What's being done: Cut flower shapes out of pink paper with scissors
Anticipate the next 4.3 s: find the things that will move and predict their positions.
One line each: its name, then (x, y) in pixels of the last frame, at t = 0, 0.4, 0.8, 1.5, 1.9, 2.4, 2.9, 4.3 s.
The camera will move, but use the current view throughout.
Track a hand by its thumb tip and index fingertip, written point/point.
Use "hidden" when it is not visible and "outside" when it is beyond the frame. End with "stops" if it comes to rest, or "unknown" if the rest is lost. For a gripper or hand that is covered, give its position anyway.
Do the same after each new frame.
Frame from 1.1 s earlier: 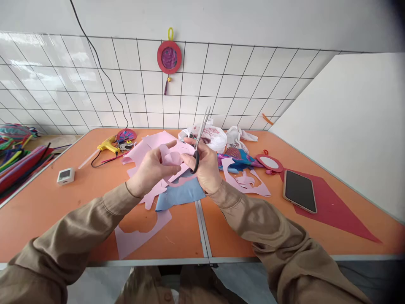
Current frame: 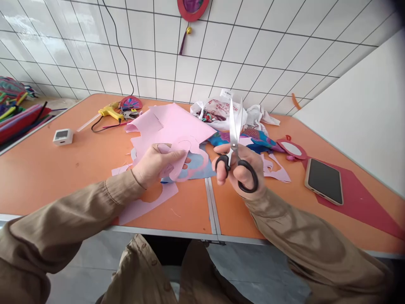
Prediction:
black-handled scissors: (235, 149) (216, 154) (206, 166) (196, 169) stops
pink paper flower cutout: (187, 163) (182, 160) (178, 159) (178, 160) (182, 167) (185, 170) (186, 171) (188, 173)
left hand: (192, 150)/(184, 160) (184, 147)/(182, 157) (180, 146)/(181, 152) (178, 145)/(175, 150) (187, 156)/(183, 169) (190, 157)/(190, 172) (192, 158)/(191, 172) (193, 164)/(193, 175)
right hand: (234, 168)/(217, 152) (232, 173)/(210, 171) (214, 184)/(198, 181) (200, 182)/(191, 184) (200, 177)/(192, 182) (200, 176)/(194, 185) (204, 179)/(195, 188) (206, 184)/(192, 191)

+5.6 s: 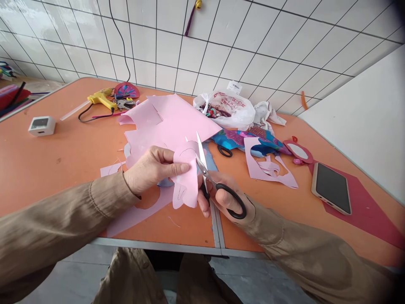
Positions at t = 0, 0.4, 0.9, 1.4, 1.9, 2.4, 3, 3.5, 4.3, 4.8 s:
left hand: (199, 167)/(191, 175) (198, 170)/(194, 180) (198, 161)/(192, 179) (191, 159)/(193, 180) (197, 167)/(192, 181) (199, 169)/(190, 182) (200, 172)/(193, 181) (196, 166)/(196, 177) (194, 163)/(184, 177) (195, 165)/(181, 179)
right hand: (220, 197)/(198, 194) (217, 195)/(200, 197) (212, 197)/(198, 197) (211, 192)/(193, 195) (212, 189)/(194, 200) (211, 191)/(191, 194) (209, 192)/(194, 195) (211, 194)/(196, 192) (210, 191)/(195, 191) (211, 197)/(195, 192)

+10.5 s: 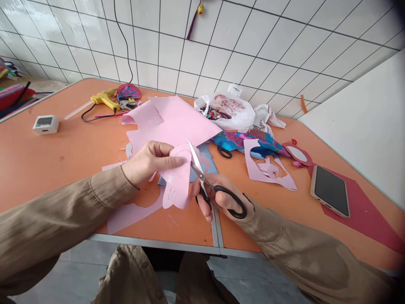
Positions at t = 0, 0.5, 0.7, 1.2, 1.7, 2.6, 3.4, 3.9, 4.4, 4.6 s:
black-handled scissors: (202, 177) (215, 181) (224, 186) (271, 133) (205, 135) (213, 132) (218, 129) (218, 132) (206, 139) (204, 141)
pink paper flower cutout: (178, 175) (183, 169) (183, 168) (184, 172) (181, 176) (186, 165) (187, 157) (185, 155) (180, 163) (181, 163)
left hand: (193, 161)/(178, 172) (187, 155)/(180, 161) (188, 154)/(178, 161) (190, 156)/(174, 167) (193, 166)/(176, 173) (193, 164)/(185, 134) (188, 157)/(173, 162) (186, 154)/(169, 160) (186, 146)/(167, 157) (187, 149)/(168, 158)
right hand: (217, 196)/(197, 197) (233, 205)/(210, 201) (256, 213)/(227, 208) (248, 149)/(242, 139) (196, 158)/(190, 143) (196, 149)/(199, 138) (201, 147)/(201, 133) (201, 148)/(201, 133) (189, 158)/(189, 131) (189, 158)/(190, 131)

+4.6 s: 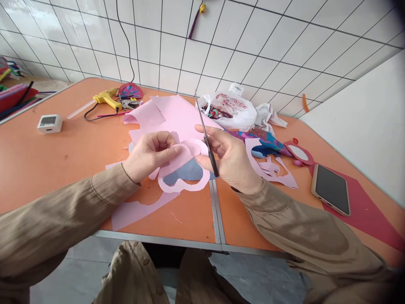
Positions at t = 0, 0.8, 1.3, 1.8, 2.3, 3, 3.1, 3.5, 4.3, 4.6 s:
black-handled scissors: (207, 139) (211, 146) (201, 151) (202, 148) (200, 146) (201, 143) stops
pink paper flower cutout: (184, 161) (173, 146) (172, 147) (177, 154) (179, 158) (182, 157) (182, 157) (182, 157) stops
left hand: (190, 147)/(171, 157) (174, 137)/(166, 145) (175, 137)/(164, 146) (182, 144)/(169, 151) (189, 145)/(175, 155) (189, 148)/(176, 156) (189, 149)/(177, 156) (189, 151)/(177, 157) (193, 152)/(178, 158) (194, 152)/(180, 160)
right hand: (192, 157)/(193, 130) (218, 149)/(203, 165) (206, 151)/(197, 171) (203, 147)/(196, 168) (207, 147)/(193, 166) (212, 146)/(197, 165) (212, 146)/(198, 165) (214, 147)/(196, 165) (215, 149)/(199, 166) (214, 149)/(200, 167)

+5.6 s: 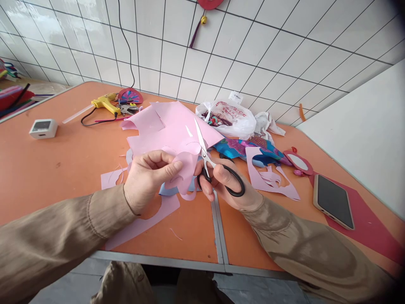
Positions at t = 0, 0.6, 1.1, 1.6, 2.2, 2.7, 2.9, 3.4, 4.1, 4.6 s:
pink paper flower cutout: (185, 169) (184, 168) (183, 167) (183, 167) (181, 167) (180, 167) (179, 167) (177, 166) (175, 164) (174, 162)
left hand: (196, 162)/(177, 171) (190, 159)/(175, 170) (189, 159)/(176, 169) (187, 159)/(176, 168) (186, 157)/(173, 166) (184, 156)/(172, 165) (183, 155)/(171, 163) (181, 152)/(168, 161) (179, 150)/(168, 157) (178, 150)/(167, 156)
right hand: (214, 164)/(201, 177) (215, 166)/(200, 179) (212, 166)/(197, 176) (212, 165)/(197, 177) (213, 164)/(204, 183) (211, 164)/(207, 185) (212, 165)/(202, 182) (214, 166)/(203, 184) (214, 167)/(206, 185) (214, 167)/(205, 187)

